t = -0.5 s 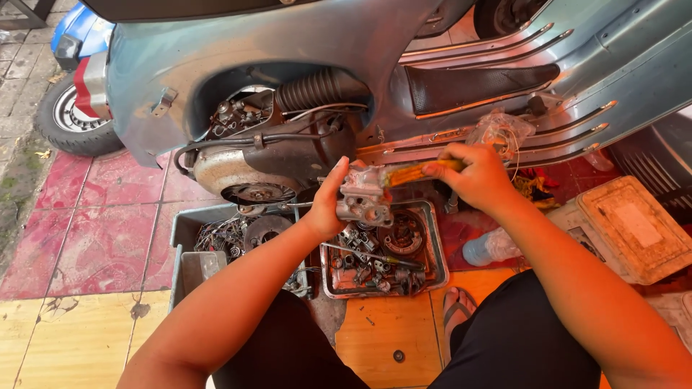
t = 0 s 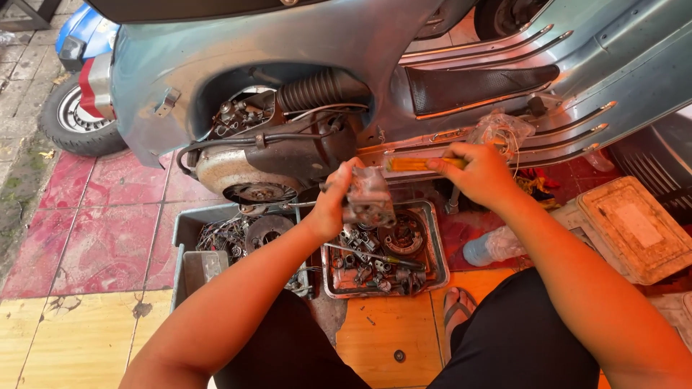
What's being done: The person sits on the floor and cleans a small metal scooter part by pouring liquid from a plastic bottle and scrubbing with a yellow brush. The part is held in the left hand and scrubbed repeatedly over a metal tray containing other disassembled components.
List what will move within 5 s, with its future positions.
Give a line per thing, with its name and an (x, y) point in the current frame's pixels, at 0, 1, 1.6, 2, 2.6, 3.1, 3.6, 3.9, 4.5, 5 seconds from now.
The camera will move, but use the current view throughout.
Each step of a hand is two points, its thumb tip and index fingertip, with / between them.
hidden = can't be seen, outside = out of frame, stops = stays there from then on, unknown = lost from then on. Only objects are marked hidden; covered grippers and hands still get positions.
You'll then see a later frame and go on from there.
gray metal carburetor body: (369, 199) (369, 198) (368, 202) (367, 192) (364, 189) (366, 193) (366, 195) (366, 189) (377, 219) (382, 216)
yellow wire brush: (432, 164) (457, 170) (436, 179) (434, 174) (442, 169) (450, 170) (432, 174) (439, 170) (449, 178) (444, 171)
left hand: (350, 160)/(377, 187) (346, 167)/(367, 185) (353, 165)/(369, 179) (340, 155)/(348, 163) (335, 154)/(343, 160) (346, 157)/(356, 165) (339, 155)/(352, 164) (339, 153)/(351, 159) (374, 184)/(385, 209) (373, 179)/(383, 215)
right hand: (429, 164)/(444, 173) (433, 175)/(463, 162) (426, 183)/(450, 179) (426, 174)/(446, 173) (430, 170)/(454, 169) (431, 175)/(456, 165) (418, 174)/(438, 183) (423, 167)/(441, 179) (424, 186)/(452, 176) (430, 175)/(452, 176)

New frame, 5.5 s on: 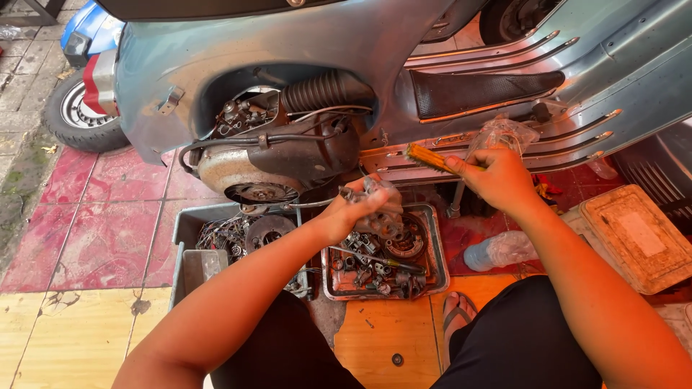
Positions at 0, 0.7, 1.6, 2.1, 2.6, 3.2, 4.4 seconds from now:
gray metal carburetor body: (378, 209) (390, 231) (405, 261) (402, 266) (402, 239) (376, 187) (374, 191)
yellow wire brush: (449, 165) (450, 147) (447, 155) (439, 160) (446, 161) (443, 169) (444, 175)
left hand: (389, 195)/(390, 205) (372, 226)/(403, 223) (414, 229)/(412, 265) (418, 222)/(407, 257) (416, 263)/(422, 241) (391, 199)/(383, 185) (386, 212)/(385, 193)
right hand: (448, 158)/(467, 182) (455, 152)/(467, 178) (404, 221)/(441, 208) (400, 231)/(437, 209) (462, 150)/(442, 188) (452, 158)/(447, 199) (436, 178)/(457, 175)

